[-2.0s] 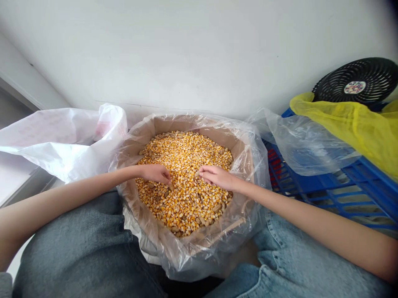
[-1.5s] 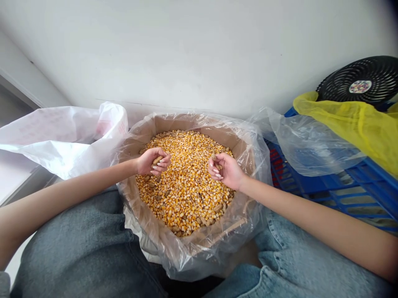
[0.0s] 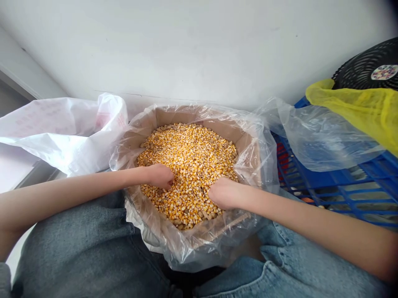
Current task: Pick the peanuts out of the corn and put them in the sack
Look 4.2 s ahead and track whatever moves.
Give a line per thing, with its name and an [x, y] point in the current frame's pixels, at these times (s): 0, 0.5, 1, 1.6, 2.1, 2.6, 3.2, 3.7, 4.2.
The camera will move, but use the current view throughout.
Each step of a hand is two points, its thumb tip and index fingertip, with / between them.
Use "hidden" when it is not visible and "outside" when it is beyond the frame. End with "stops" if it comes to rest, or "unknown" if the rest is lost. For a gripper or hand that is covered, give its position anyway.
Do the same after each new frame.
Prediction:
handful of peanuts: [169, 180] [170, 182] [165, 155] [168, 168] [168, 175] [168, 182] [160, 167] [162, 155] [159, 166]
handful of peanuts: [211, 185] [213, 188] [219, 165] [205, 186] hidden hidden [214, 173] [216, 169] [207, 187]
left hand: [171, 189]/[167, 186] [168, 188]/[171, 187] [170, 152]/[172, 156] [173, 176]/[174, 176] [169, 186]/[166, 185] [168, 190]/[166, 188] [178, 167]/[172, 170] [169, 150]/[169, 156] [176, 164]/[172, 171]
right hand: [218, 199]/[220, 205] [212, 195]/[211, 196] [216, 159]/[214, 166] [206, 189]/[200, 188] [204, 187]/[202, 187] [201, 191]/[201, 189] [205, 167]/[206, 172] [207, 157]/[213, 169] [203, 199]/[196, 198]

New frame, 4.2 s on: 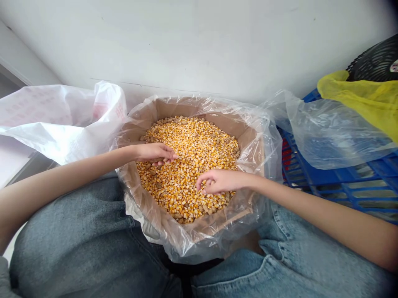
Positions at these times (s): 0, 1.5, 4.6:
handful of peanuts: [208, 182] [219, 171] hidden
left hand: [177, 158]/[173, 165] [178, 152]/[170, 157] [146, 175]/[145, 175]
right hand: [204, 194]/[197, 193] [207, 163]/[207, 171] [216, 210]/[212, 210]

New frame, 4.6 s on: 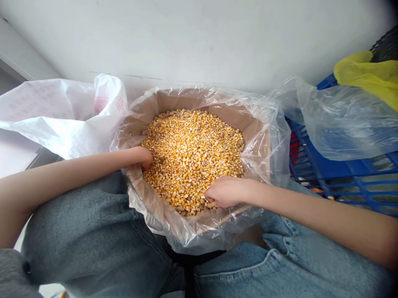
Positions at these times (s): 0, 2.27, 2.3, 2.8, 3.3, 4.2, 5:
left hand: [149, 169]/[147, 169] [170, 119]/[165, 114] [170, 118]/[165, 113] [178, 105]/[180, 106] [182, 98]/[188, 104] [188, 117]/[193, 121] [188, 106]/[193, 108]
right hand: [219, 203]/[215, 203] [225, 115]/[224, 115] [227, 115]/[226, 116] [215, 110]/[211, 113] [198, 102]/[191, 108] [207, 121]/[202, 128] [197, 107]/[193, 109]

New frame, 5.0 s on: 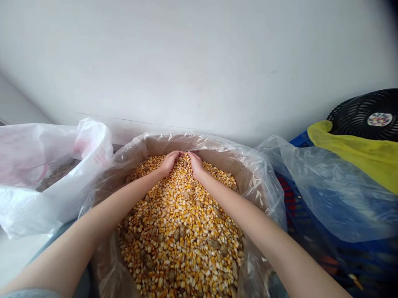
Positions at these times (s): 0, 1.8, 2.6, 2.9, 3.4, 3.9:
scoop of corn and peanuts: hidden [188, 165] [182, 174] [180, 197] hidden hidden
left hand: [179, 152]/[184, 154] [182, 155]/[186, 156] [177, 161]/[180, 165] [176, 178]/[179, 186] [182, 183]/[185, 183] [171, 164]/[176, 163]
right hand: [188, 153]/[184, 153] [194, 157]/[191, 156] [190, 161]/[184, 164] [188, 181]/[187, 191] [194, 192]/[198, 208] [189, 167]/[182, 164]

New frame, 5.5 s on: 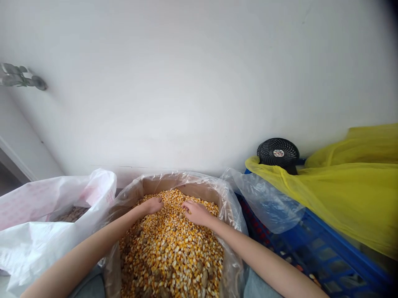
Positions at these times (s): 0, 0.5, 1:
right hand: [187, 211]/[183, 210] [183, 218]/[182, 217] [188, 205]/[184, 208]

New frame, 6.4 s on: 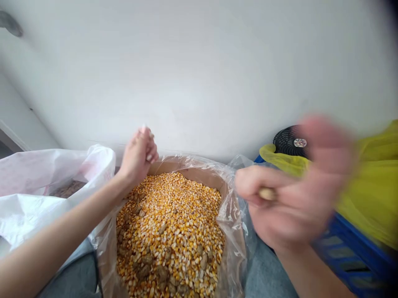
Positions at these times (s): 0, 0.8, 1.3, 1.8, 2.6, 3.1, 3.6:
handful of peanuts: [267, 194] [175, 206] [181, 205] [185, 210] [163, 226] [168, 212] [182, 214]
left hand: [143, 127]/[153, 135] [156, 190]/[160, 190] [151, 204]/[146, 205] [143, 201]/[140, 203] [141, 218]/[137, 218] [148, 186]/[141, 199] [151, 187]/[149, 198]
right hand: [232, 199]/[231, 139] [169, 211]/[172, 210] [176, 209]/[178, 208] [173, 197]/[184, 207] [161, 234]/[161, 228] [160, 222]/[164, 220] [168, 198]/[177, 210]

